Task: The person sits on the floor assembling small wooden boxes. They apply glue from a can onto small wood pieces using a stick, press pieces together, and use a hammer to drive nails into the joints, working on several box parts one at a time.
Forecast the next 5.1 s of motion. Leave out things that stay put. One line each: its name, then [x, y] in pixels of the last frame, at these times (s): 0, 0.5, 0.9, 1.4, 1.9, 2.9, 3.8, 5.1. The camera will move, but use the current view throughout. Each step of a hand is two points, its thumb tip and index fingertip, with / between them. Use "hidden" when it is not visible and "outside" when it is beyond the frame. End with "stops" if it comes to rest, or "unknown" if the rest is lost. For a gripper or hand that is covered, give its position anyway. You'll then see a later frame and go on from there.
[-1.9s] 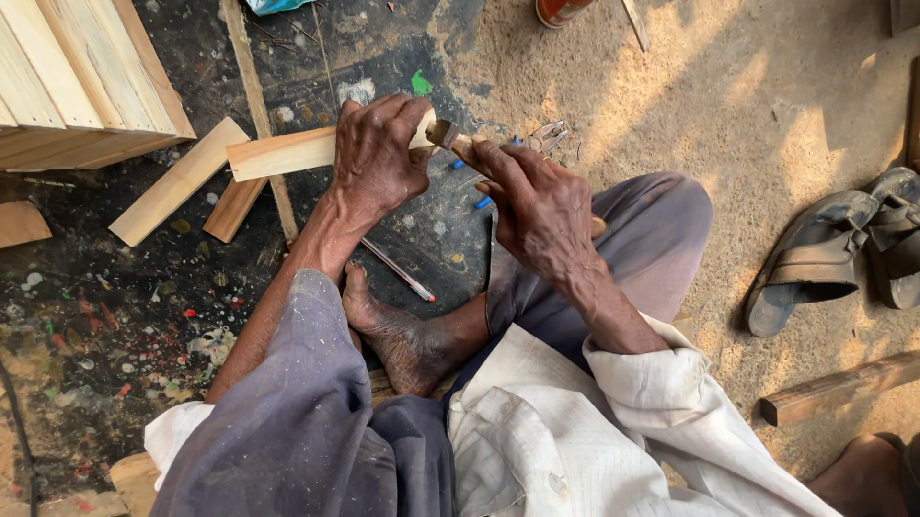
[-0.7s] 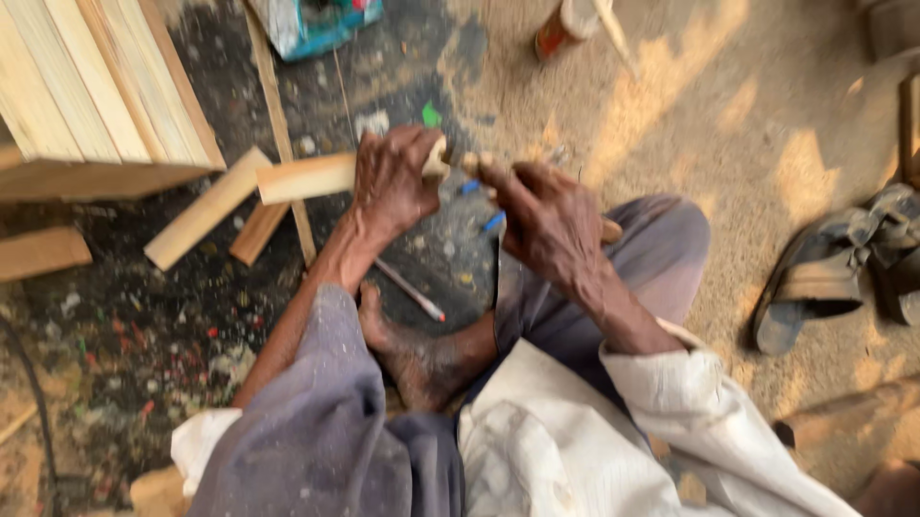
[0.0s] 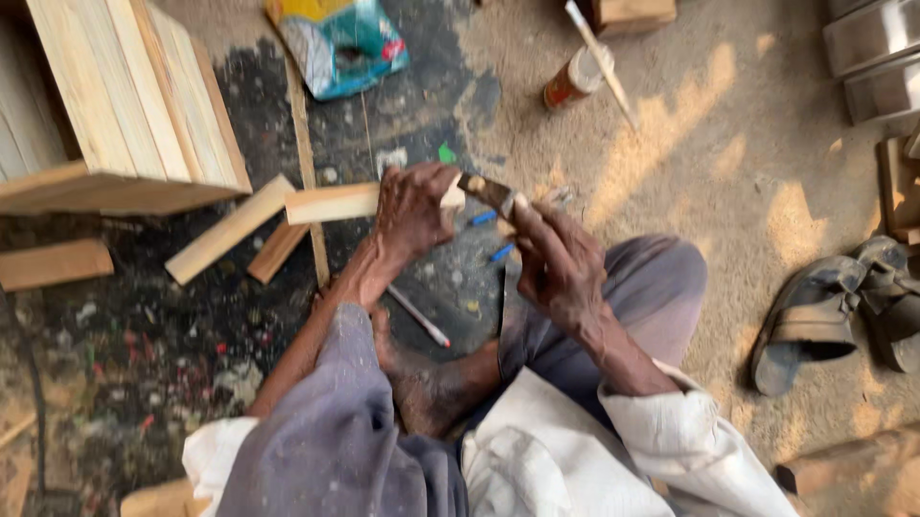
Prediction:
wooden-handled hammer: [525, 218] [527, 214] [514, 220] [515, 225] [514, 223] [509, 233] [484, 276] [503, 286]
joined pale wooden strips: [371, 201] [371, 199] [369, 200] [369, 200] [370, 202] [420, 227] [413, 216] [334, 291]
left hand: [445, 211]/[453, 181] [445, 202]/[455, 171] [450, 207]/[450, 190] [448, 212]/[450, 187] [452, 209]/[454, 189] [438, 244]/[445, 202] [425, 228]/[407, 194] [330, 355]/[279, 310]
right hand: [521, 229]/[516, 197] [510, 230]/[512, 195] [514, 243]/[491, 201] [506, 234]/[500, 199] [506, 245]/[493, 206] [495, 272]/[511, 232] [480, 290]/[480, 256] [387, 298]/[374, 292]

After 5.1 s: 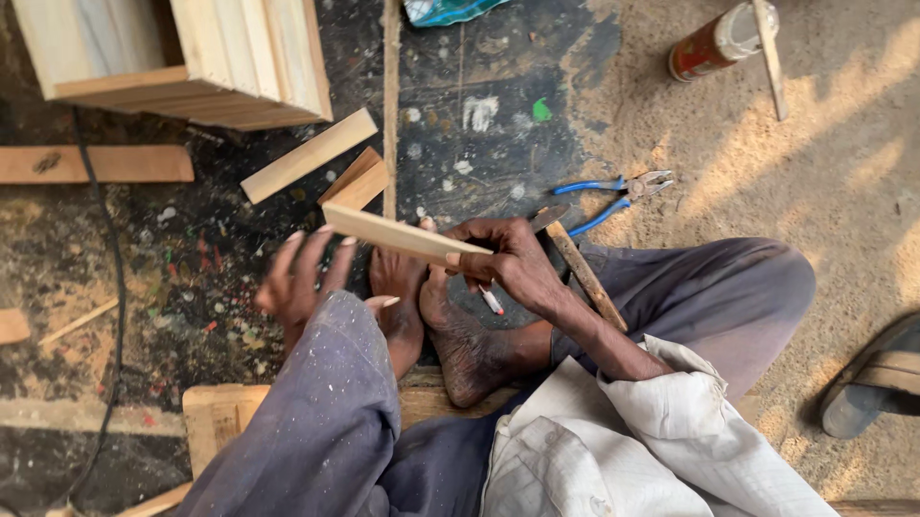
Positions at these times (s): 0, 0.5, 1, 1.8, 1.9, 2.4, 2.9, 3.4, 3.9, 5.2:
joined pale wooden strips: [402, 238] [349, 265] [248, 236] [372, 181] [373, 178] [367, 191] [358, 199] [357, 197] [380, 192] [398, 197]
short reddish wood piece: [349, 175] [349, 175] [358, 177] [510, 171] [515, 171] [527, 166] [546, 236] [552, 222] [501, 180] [499, 175]
left hand: [385, 299]/[345, 246] [316, 288]/[297, 264] [258, 282]/[229, 257] [348, 216]/[334, 179] [349, 214]/[333, 177] [342, 228]/[327, 192] [336, 235]/[318, 199] [333, 236]/[320, 197] [344, 219]/[336, 178] [479, 198]/[483, 158]
right hand: [454, 256]/[440, 246] [427, 204]/[419, 208] [388, 184]/[372, 161] [509, 203]/[510, 161] [513, 204]/[507, 159] [527, 204]/[515, 151] [537, 226]/[592, 194] [530, 223]/[582, 184] [493, 191]/[488, 163] [494, 190]/[483, 163]

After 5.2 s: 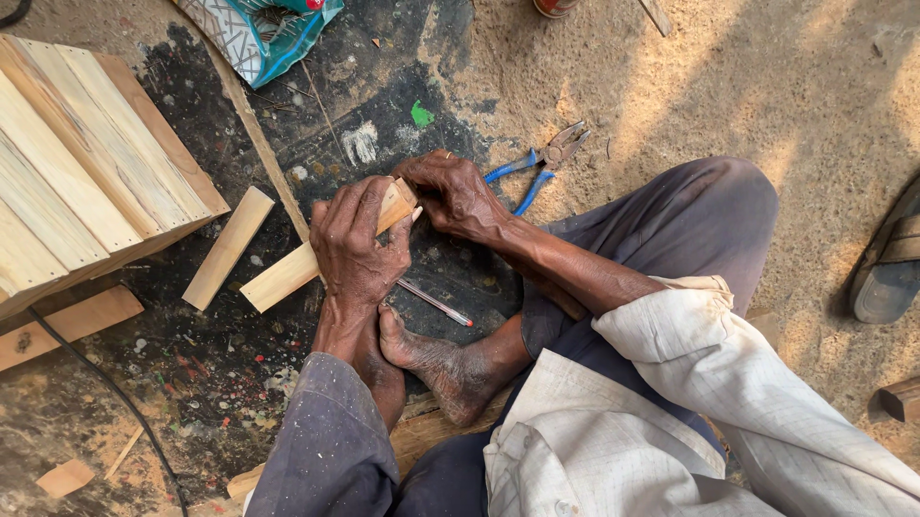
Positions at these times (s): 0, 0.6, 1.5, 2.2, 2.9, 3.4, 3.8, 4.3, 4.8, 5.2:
thin wooden glue stick: [654, 14] [654, 14] outside outside outside outside outside outside outside outside
left hand: [404, 215]/[387, 178] [409, 212]/[394, 166] stops
right hand: [421, 196]/[395, 177] [427, 191]/[402, 167] outside outside outside outside outside outside outside outside

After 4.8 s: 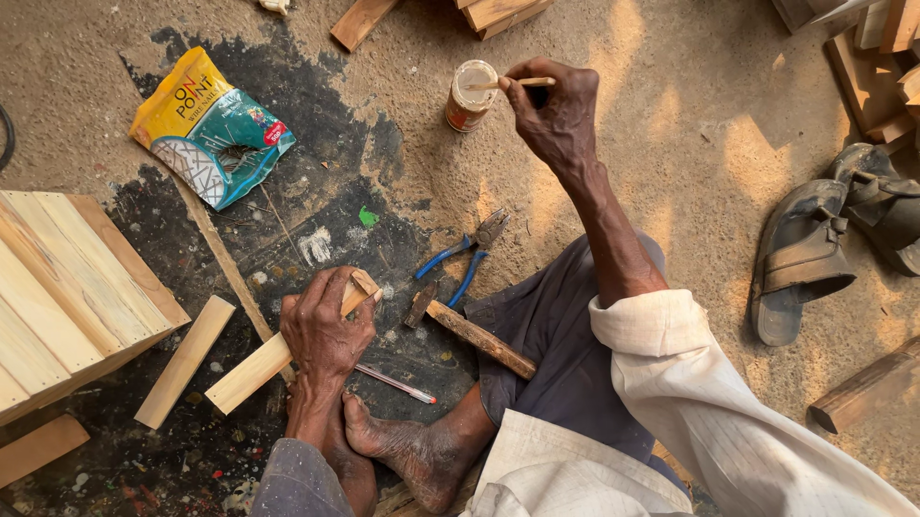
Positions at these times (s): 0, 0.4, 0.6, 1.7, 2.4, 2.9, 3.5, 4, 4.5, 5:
joined pale wooden strips: [282, 348] [282, 346] [283, 344] [285, 344] [304, 319] [305, 317] [303, 318] [304, 319] [302, 319] [295, 326]
short reddish wood piece: [365, 281] [366, 278] [366, 278] [368, 277] [385, 254] [388, 254] [387, 254] [387, 254] [383, 255] [379, 261]
thin wooden glue stick: [515, 83] [567, 67] [553, 75] [550, 90] [467, 227] [460, 227] [459, 227] [460, 225] [475, 220] [504, 71]
left hand: [367, 302]/[351, 269] [369, 298]/[351, 266] [368, 297]/[350, 265] [369, 296]/[354, 263] [386, 272]/[369, 240] [390, 271]/[371, 240] [388, 271]/[370, 240] [385, 273]/[369, 242] [385, 274]/[369, 243] [380, 277]/[365, 248]
right hand: [506, 73]/[508, 76] [583, 56]/[581, 66] [558, 63]/[561, 65] [555, 96]/[552, 91] [501, 226]/[492, 216] [491, 226]/[483, 216] [489, 225]/[481, 216] [493, 220]/[482, 211] [507, 208]/[497, 203] [551, 97]/[540, 72]

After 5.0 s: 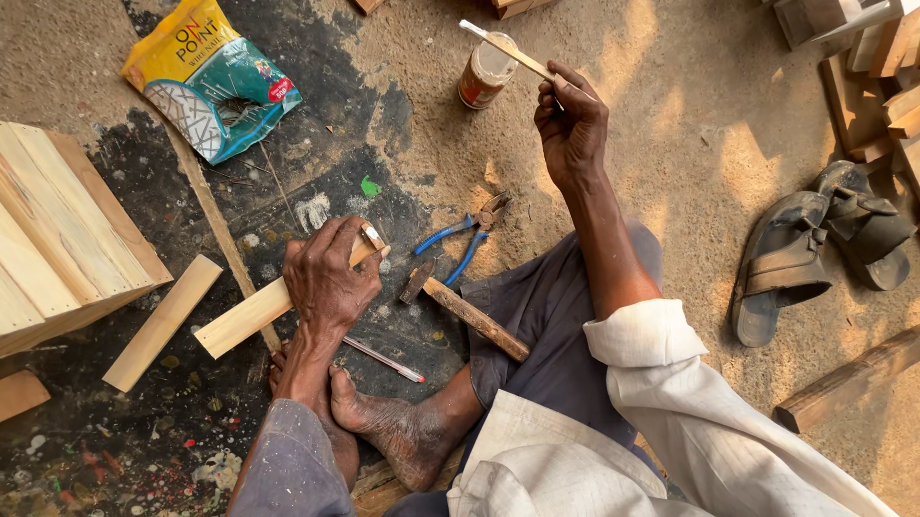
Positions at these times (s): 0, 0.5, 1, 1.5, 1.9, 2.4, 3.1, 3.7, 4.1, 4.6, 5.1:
thin wooden glue stick: [517, 56] [519, 67] [453, 207] [448, 223] [435, 206] [440, 205] [444, 208] [448, 213] [512, 56] [509, 58] [517, 66]
right hand: [562, 86]/[553, 61] [571, 88]/[561, 68] [506, 189]/[498, 189] [497, 200]/[487, 198] [484, 185]/[477, 188] [490, 186]/[483, 187] [494, 189]/[486, 187] [495, 192]/[487, 191] [562, 87]/[554, 76] [559, 75]/[548, 58] [602, 94]/[613, 79]

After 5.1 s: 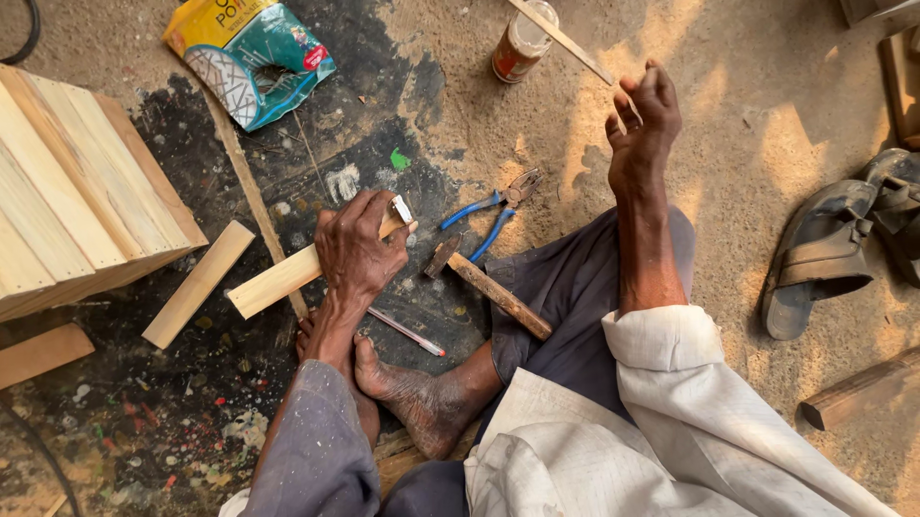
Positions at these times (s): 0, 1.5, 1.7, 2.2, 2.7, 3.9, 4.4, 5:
joined pale wooden strips: [313, 261] [308, 266] [309, 266] [301, 277] [300, 276] [294, 282] stops
short reddish wood piece: [402, 210] [395, 212] [398, 215] [394, 221] [386, 229] [380, 235] stops
left hand: [404, 229]/[391, 198] [394, 234]/[383, 196] [397, 236]/[385, 200] [389, 251]/[369, 209] [387, 251]/[371, 212] [379, 253]/[367, 216] stops
right hand: [642, 71]/[653, 56] [486, 188]/[492, 150] [418, 238]/[399, 183] [414, 229]/[392, 205] [400, 239]/[381, 211] [396, 245]/[374, 215] stops

